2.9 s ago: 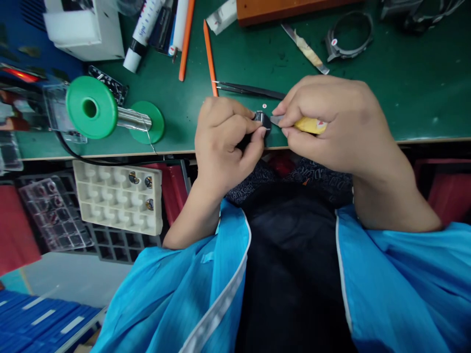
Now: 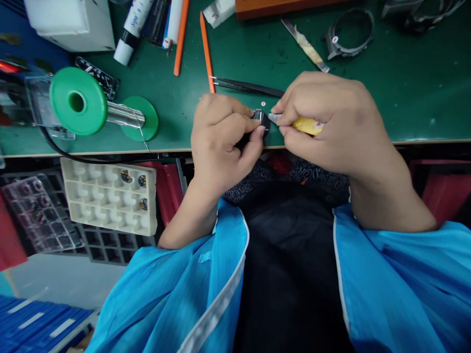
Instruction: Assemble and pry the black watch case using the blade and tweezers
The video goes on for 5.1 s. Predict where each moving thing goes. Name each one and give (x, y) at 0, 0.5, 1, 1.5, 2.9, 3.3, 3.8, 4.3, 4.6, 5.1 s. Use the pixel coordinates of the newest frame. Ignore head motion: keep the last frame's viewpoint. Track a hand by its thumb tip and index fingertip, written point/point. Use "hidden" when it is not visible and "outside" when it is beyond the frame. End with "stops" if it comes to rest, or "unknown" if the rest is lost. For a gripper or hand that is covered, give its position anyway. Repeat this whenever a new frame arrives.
left hand: (268, 130)/(257, 134) (268, 129)/(257, 134) (267, 127)/(258, 135) (267, 128)/(258, 137) (269, 128)/(258, 136) (266, 129)/(257, 136) (269, 130)/(257, 134) (267, 129)/(257, 136) (267, 129)/(257, 135) (275, 139)/(263, 133)

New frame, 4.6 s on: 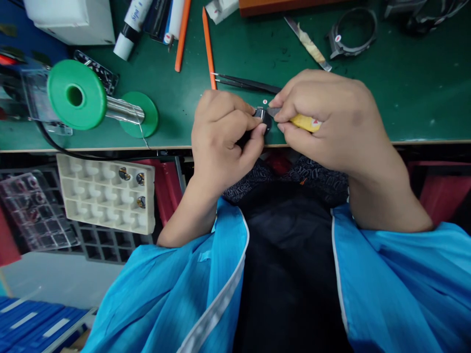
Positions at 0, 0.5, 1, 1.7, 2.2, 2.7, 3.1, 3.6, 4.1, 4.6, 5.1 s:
left hand: (270, 127)/(259, 133) (277, 137)/(265, 131) (266, 133)/(263, 131) (270, 127)/(261, 132) stops

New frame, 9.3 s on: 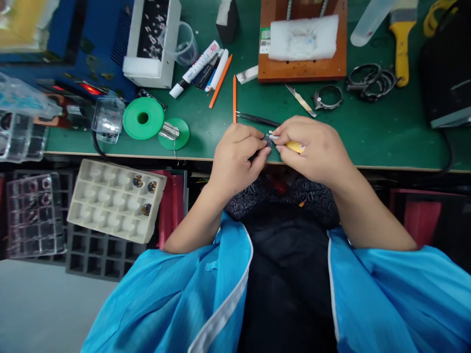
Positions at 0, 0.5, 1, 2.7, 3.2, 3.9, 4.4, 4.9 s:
left hand: (271, 148)/(267, 150) (263, 147)/(265, 149) (261, 146)/(265, 145) (268, 147)/(272, 155) (270, 149)/(275, 157) (268, 154)/(264, 148) stops

